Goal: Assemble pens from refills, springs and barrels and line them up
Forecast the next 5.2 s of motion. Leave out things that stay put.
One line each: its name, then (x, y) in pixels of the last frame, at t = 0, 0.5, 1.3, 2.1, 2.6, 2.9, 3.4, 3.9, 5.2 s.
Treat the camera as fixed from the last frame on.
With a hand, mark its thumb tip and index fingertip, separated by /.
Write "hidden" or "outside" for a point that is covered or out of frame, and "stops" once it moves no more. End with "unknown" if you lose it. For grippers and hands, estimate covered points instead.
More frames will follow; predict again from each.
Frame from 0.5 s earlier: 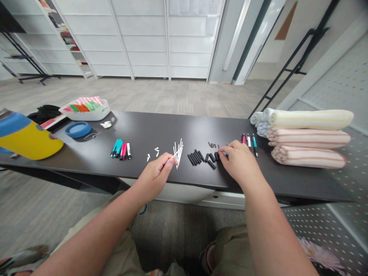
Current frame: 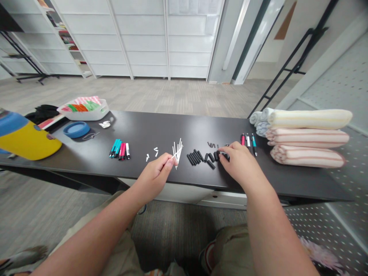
white pen refill: (176, 153) (177, 153) (178, 154) (185, 159) (185, 160) (186, 161) (183, 164) (183, 163) (172, 149)
small metal spring: hidden hidden hidden hidden (194, 156) (194, 156) (187, 162) (188, 161) (175, 142)
left hand: (172, 161)/(175, 167) (173, 161)/(175, 167) (173, 161)/(176, 168) (177, 166)/(181, 172) (178, 167)/(181, 173) (178, 167)/(181, 174) (179, 168)/(181, 176) (179, 168)/(181, 175) (169, 157)/(173, 164)
right hand: (222, 155)/(219, 151) (220, 156)/(220, 154) (219, 155)/(217, 153) (201, 154)/(203, 153) (195, 158)/(196, 156) (196, 158)/(197, 156) (189, 163)/(193, 151) (188, 163)/(192, 154) (191, 168)/(191, 167)

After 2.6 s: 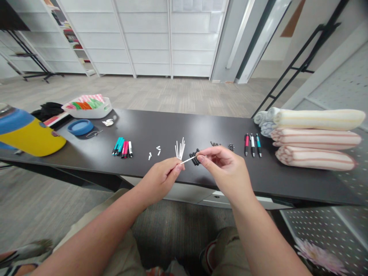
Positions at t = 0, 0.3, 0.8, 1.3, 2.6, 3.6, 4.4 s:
white pen refill: (188, 159) (189, 160) (186, 163) (185, 163) (174, 148) (179, 153) (187, 162)
small metal spring: (197, 155) (197, 156) (191, 161) (191, 160) (178, 141) (183, 147) (194, 158)
black pen front section: hidden hidden hidden hidden (194, 165) (197, 170) (209, 152)
left hand: (181, 166)/(184, 172) (181, 167)/(184, 173) (182, 168)/(184, 175) (182, 167)/(184, 174) (172, 156)/(176, 163) (176, 160)/(179, 166) (183, 168)/(185, 173)
right hand: (199, 157)/(200, 156) (199, 157)/(200, 156) (192, 162)/(196, 151) (191, 162)/(195, 153) (194, 167)/(194, 167) (199, 171)/(198, 173) (209, 152)/(210, 146)

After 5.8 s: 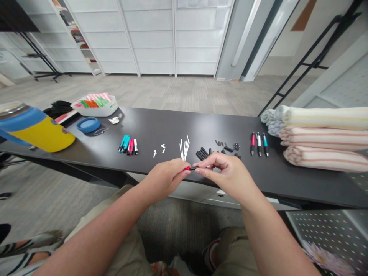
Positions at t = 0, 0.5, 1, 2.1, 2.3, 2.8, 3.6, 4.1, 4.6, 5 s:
red pen barrel: (187, 169) (187, 170) (187, 169) (178, 169) (178, 168) (181, 170) (180, 171) (184, 170) (188, 170) (194, 170)
black pen front section: (197, 168) (195, 169) (197, 168) (200, 165) (200, 166) (204, 171) (204, 169) (203, 170) (204, 165) (205, 161)
left hand: (188, 172)/(187, 176) (188, 174)/(187, 177) (187, 173)/(187, 172) (188, 173)/(187, 171) (188, 172)/(187, 170) (189, 175)/(190, 172) (190, 176)/(190, 172) (189, 174)/(189, 169) (193, 174)/(195, 172) (196, 173)/(199, 177)
right hand: (197, 170)/(201, 171) (195, 171)/(199, 173) (194, 171)/(200, 173) (198, 170)/(200, 168) (198, 170)/(198, 168) (195, 173)/(193, 175) (194, 172)/(194, 171) (193, 172)/(195, 172) (198, 170)/(196, 166) (202, 163)/(199, 161)

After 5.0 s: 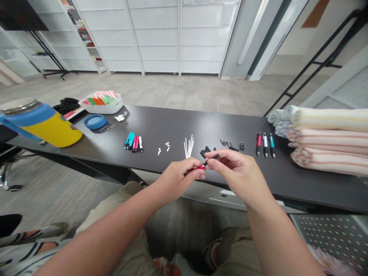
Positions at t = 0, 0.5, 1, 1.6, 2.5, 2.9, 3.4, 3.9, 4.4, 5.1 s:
red pen barrel: (198, 168) (190, 169) (189, 167) (187, 167) hidden hidden (201, 165) (204, 167) (203, 168) (199, 170)
white pen refill: hidden hidden hidden (201, 162) (198, 151) (201, 158) (204, 162) (207, 163) (205, 165) (214, 164)
small metal spring: hidden hidden hidden hidden (202, 145) hidden hidden hidden hidden (229, 159)
black pen front section: (211, 159) (210, 161) (208, 159) (214, 154) (231, 144) (224, 159) (229, 161) (233, 162) (230, 163) (251, 175)
left hand: (201, 171)/(204, 175) (201, 171)/(199, 173) (199, 168)/(193, 170) (200, 166)/(201, 169) (197, 159)/(201, 162) (203, 165)/(201, 171) (206, 169)/(208, 176) (208, 170)/(213, 177) (206, 172)/(207, 183) (202, 174)/(209, 174)
right hand: (207, 161)/(204, 159) (202, 164)/(201, 164) (200, 161)/(200, 162) (209, 156)/(208, 155) (228, 145)/(222, 147) (204, 157)/(204, 160) (207, 156)/(206, 161) (210, 157)/(209, 165) (208, 159)/(207, 165) (218, 165)/(214, 164)

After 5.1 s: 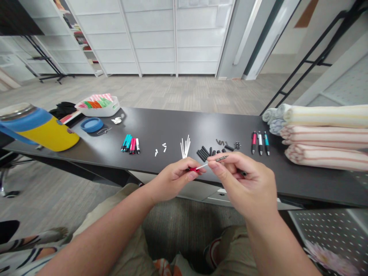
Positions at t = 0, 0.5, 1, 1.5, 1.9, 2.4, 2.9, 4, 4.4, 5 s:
red pen barrel: (194, 170) (192, 169) (191, 167) (188, 158) (193, 159) (193, 154) (199, 166) (180, 170) (180, 170) (178, 168)
white pen refill: (208, 163) (223, 161) (223, 159) (205, 156) (201, 162) (204, 163) (215, 157) (215, 155) (214, 155) (209, 158)
small metal spring: (222, 158) (239, 159) (239, 156) (211, 147) hidden hidden hidden (230, 145) (229, 146) (222, 150)
black pen front section: (243, 172) (258, 176) (257, 172) (225, 158) (229, 156) (233, 155) (237, 153) (244, 162) (243, 163) (236, 165)
left hand: (197, 173)/(204, 174) (193, 172)/(201, 172) (192, 171)/(200, 169) (187, 160)/(192, 158) (191, 158)/(194, 157) (193, 155)/(193, 156) (199, 162)/(198, 164) (197, 166)/(197, 167) stops
right hand: (211, 164)/(208, 163) (221, 162)/(219, 161) (223, 161)/(221, 158) (207, 153)/(209, 156) (203, 152)/(205, 160) (207, 152)/(208, 160) (219, 146)/(220, 154) (220, 150)/(220, 154) (218, 152)/(218, 156) (213, 154)/(215, 160)

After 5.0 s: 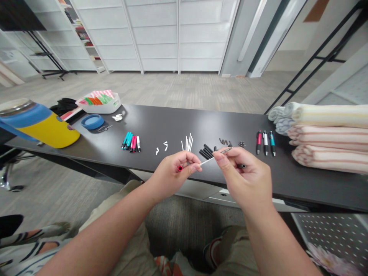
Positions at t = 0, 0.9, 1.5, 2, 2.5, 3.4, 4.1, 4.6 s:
red pen barrel: (179, 168) (182, 161) (190, 163) (194, 168) (201, 163) (205, 167) (206, 178) (207, 172)
white pen refill: (213, 158) (214, 152) (228, 150) (207, 160) (205, 157) (210, 160) (212, 159) (211, 163)
small metal spring: (227, 150) (226, 146) (248, 139) hidden hidden hidden (216, 148) (216, 149)
black pen front section: (241, 166) (227, 160) (237, 165) hidden hidden (236, 165) stops
left hand: (199, 166)/(200, 167) (201, 161)/(197, 155) (203, 161)/(201, 164) (208, 170)/(203, 172) (203, 169)/(206, 176) (207, 172)/(208, 184) (214, 179)/(217, 188) (211, 179)/(212, 188)
right hand: (216, 154)/(218, 161) (206, 158)/(204, 161) (211, 159)/(208, 160) (202, 167)/(199, 172) (206, 164)/(201, 161) (211, 159)/(208, 163) (213, 156)/(210, 162) (213, 159)/(211, 164)

